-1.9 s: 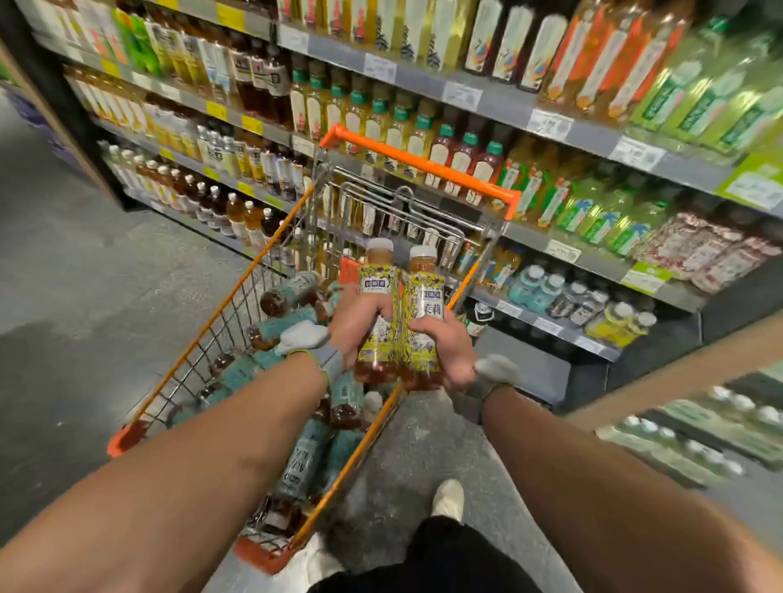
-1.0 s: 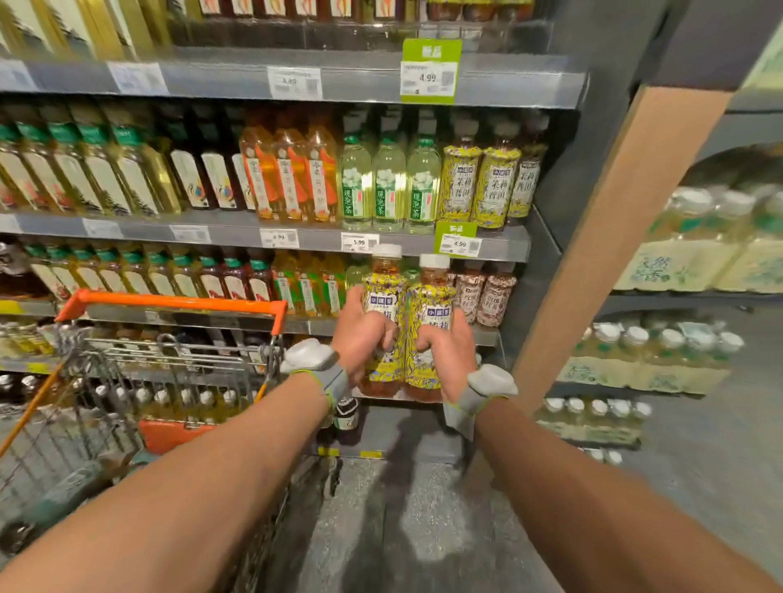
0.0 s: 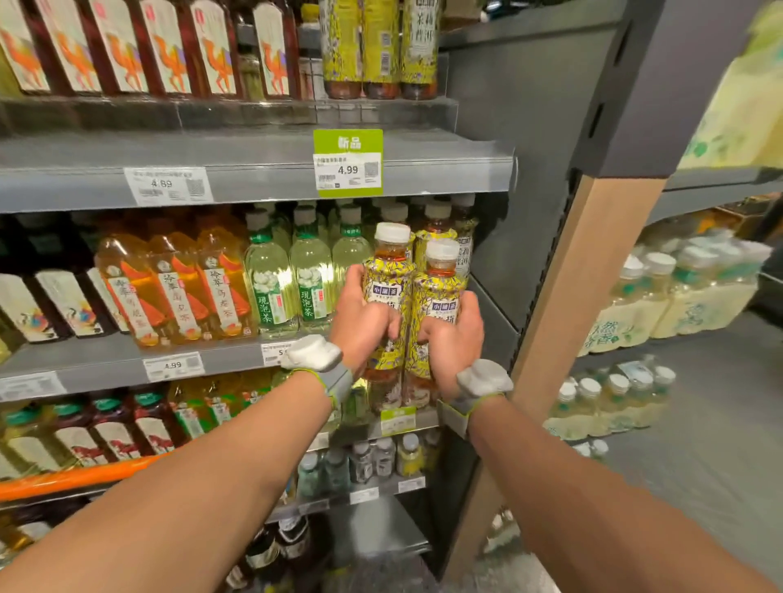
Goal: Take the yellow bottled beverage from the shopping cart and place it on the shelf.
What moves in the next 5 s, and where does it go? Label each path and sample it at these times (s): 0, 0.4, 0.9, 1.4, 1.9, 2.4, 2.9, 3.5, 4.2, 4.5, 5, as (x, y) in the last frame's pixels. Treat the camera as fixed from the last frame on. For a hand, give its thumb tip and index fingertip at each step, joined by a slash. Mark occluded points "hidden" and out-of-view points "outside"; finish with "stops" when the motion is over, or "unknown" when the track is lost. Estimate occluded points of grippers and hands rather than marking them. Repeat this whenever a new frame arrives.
yellow-label tea bottle: (437, 314) (483, 273) (480, 261) (474, 264) (472, 264) (475, 257) (471, 255) (470, 257) (481, 244) stops
yellow-label tea bottle: (387, 306) (392, 277) (395, 277) (391, 277) (400, 281) (399, 287) (398, 284) (408, 281) (414, 284) (445, 288) (477, 281)
left hand: (397, 334)/(384, 268) (403, 308)/(369, 237) (402, 312)/(392, 246) (398, 312)/(395, 253) (405, 315)/(406, 249) (403, 321)/(404, 263) (408, 316)/(387, 253) (413, 314)/(413, 247) (427, 317)/(418, 268) (440, 298)/(445, 261) (426, 263)/(426, 228)
right hand: (420, 335)/(438, 310) (471, 285)/(487, 260) (476, 269)/(488, 241) (464, 266)/(481, 247) (449, 268)/(488, 251) (463, 260)/(501, 246) (490, 235)/(477, 212) (475, 234)/(461, 222) (415, 326)/(427, 293) (426, 322)/(458, 289) (452, 310)/(482, 282)

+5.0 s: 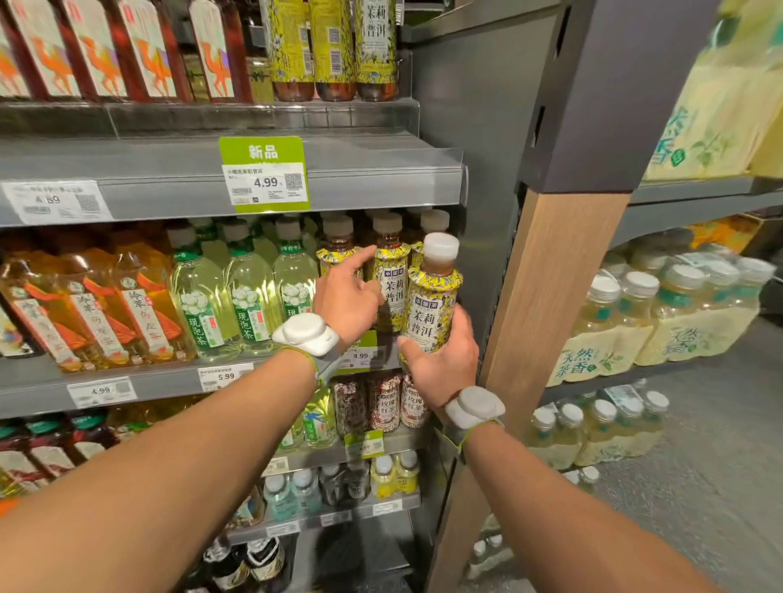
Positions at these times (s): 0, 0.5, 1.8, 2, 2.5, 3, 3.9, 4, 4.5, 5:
yellow-label tea bottle: (431, 303) (409, 279) (387, 271) (386, 270) (385, 277) (387, 270) stops
left hand: (372, 283)/(375, 243) (347, 268)/(354, 235) (345, 259)/(321, 241) (344, 259)/(320, 241) (347, 260)/(321, 243) (346, 260)/(321, 244) (344, 260)/(321, 244) (344, 260)/(321, 245) (350, 273)/(315, 238) (292, 341)/(294, 351)
right hand: (401, 335)/(438, 303) (387, 316)/(427, 269) (373, 304)/(410, 268) (375, 303)/(412, 268) (365, 308)/(409, 273) (373, 301)/(411, 270) (370, 313)/(410, 301) (370, 314)/(408, 302) (368, 300)/(397, 304) (320, 334)/(331, 352)

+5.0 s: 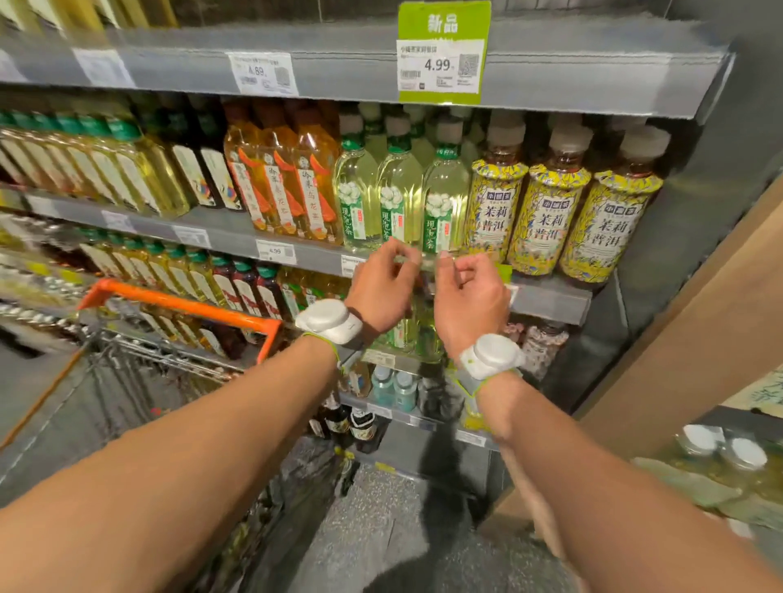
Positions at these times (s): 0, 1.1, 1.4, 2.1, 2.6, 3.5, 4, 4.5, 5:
yellow-label tea bottle: hidden hidden hidden (137, 476) (197, 462) (179, 461) (81, 422) (12, 470) (132, 420)
left hand: (417, 252)/(416, 263) outside outside (77, 436)/(85, 438) (130, 443)/(136, 439) (119, 457)/(130, 454) (67, 440)/(74, 430) outside/(45, 468) (128, 453)/(138, 442)
right hand: (445, 252)/(451, 274) outside outside (132, 407)/(148, 423) (186, 456)/(201, 453) (153, 475)/(164, 452) (82, 421)/(74, 423) (26, 437)/(37, 438) (179, 409)/(171, 420)

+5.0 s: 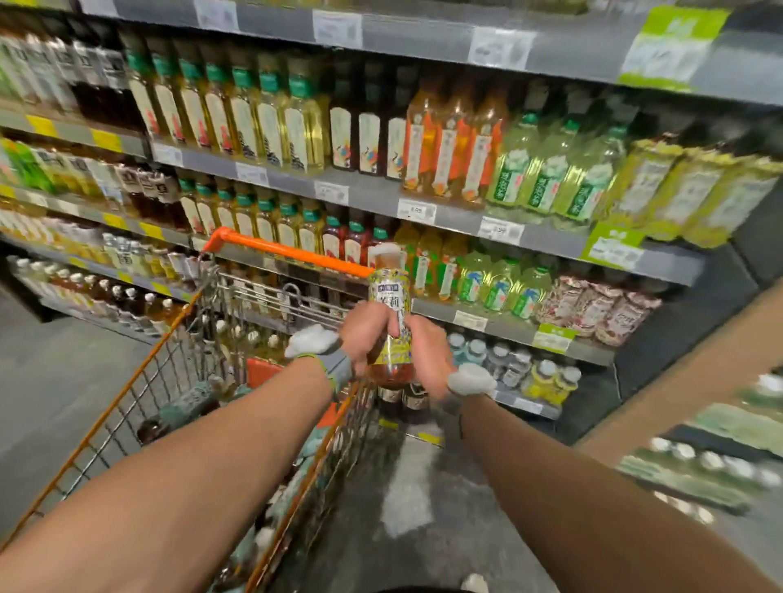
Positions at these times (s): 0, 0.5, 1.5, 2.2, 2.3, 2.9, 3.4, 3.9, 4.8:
yellow-label tea bottle: (389, 314) (581, 248) (685, 183) (703, 185) (709, 193) (684, 182) (676, 170) (665, 178) (676, 168)
left hand: (398, 337)/(396, 332) (578, 276)/(570, 260) (664, 220)/(651, 190) (673, 214)/(661, 193) (678, 215)/(661, 198) (671, 206)/(659, 178) (665, 192)/(652, 161) (657, 195)/(644, 166) (657, 158)/(665, 133)
right hand: (407, 315)/(392, 326) (579, 270)/(562, 271) (638, 223)/(689, 204) (663, 216)/(710, 197) (667, 216)/(705, 208) (661, 212)/(700, 187) (650, 205)/(678, 189) (640, 213)/(681, 184) (664, 174)/(702, 142)

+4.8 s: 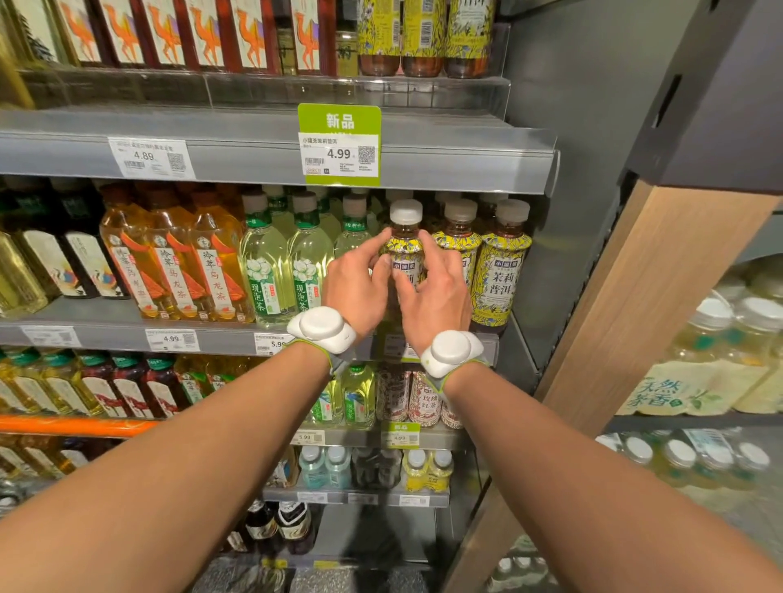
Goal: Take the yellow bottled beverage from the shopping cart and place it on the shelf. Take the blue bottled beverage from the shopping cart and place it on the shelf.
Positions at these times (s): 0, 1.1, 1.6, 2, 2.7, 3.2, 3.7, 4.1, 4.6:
left hand: (384, 253)/(388, 223) (385, 274)/(388, 223) (342, 298)/(356, 274) (171, 399)/(184, 390) outside outside outside outside outside
right hand: (397, 268)/(424, 228) (408, 271)/(431, 224) (370, 304)/(375, 286) (198, 391)/(196, 381) outside outside outside outside outside

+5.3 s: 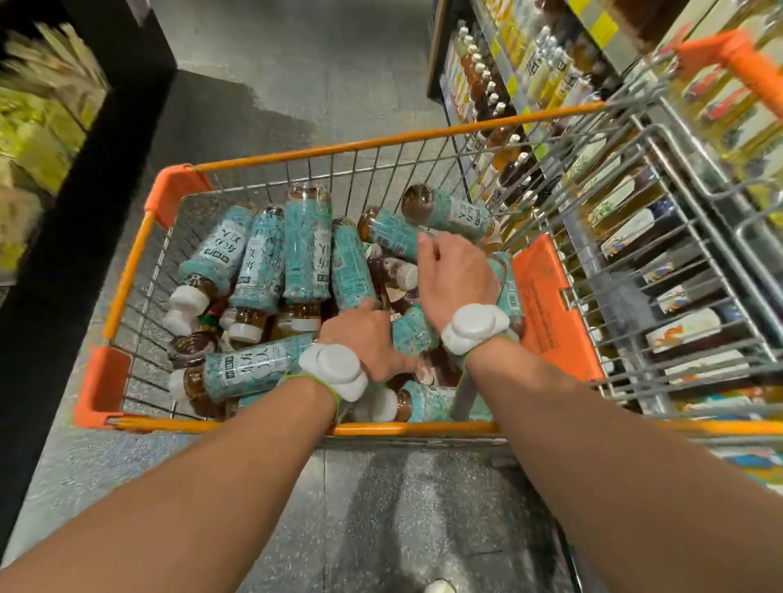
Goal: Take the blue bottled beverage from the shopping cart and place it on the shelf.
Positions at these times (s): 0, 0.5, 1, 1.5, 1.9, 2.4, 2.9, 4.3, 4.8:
blue-label tea bottle: (411, 333) (362, 293) (338, 281) (356, 291) (372, 261) (333, 287) (326, 288) (379, 272) (396, 247)
blue-label tea bottle: (307, 251) (307, 251) (307, 251) (307, 251) (307, 251) (307, 251) (309, 243) (341, 242) (336, 252)
left hand: (428, 357)/(383, 327) (388, 273)/(364, 287) (346, 270)/(354, 283) (339, 293)/(347, 296) (360, 297)/(343, 291) (350, 306)/(340, 299) (330, 289)/(273, 263) (343, 251)/(322, 236) (282, 224)/(256, 217)
right hand: (424, 228)/(434, 264) (399, 245)/(408, 271) (360, 288)/(378, 263) (363, 317)/(400, 271) (386, 291)/(418, 228) (363, 313)/(378, 247) (350, 320)/(382, 270) (379, 295)/(425, 265) (393, 275)/(438, 241)

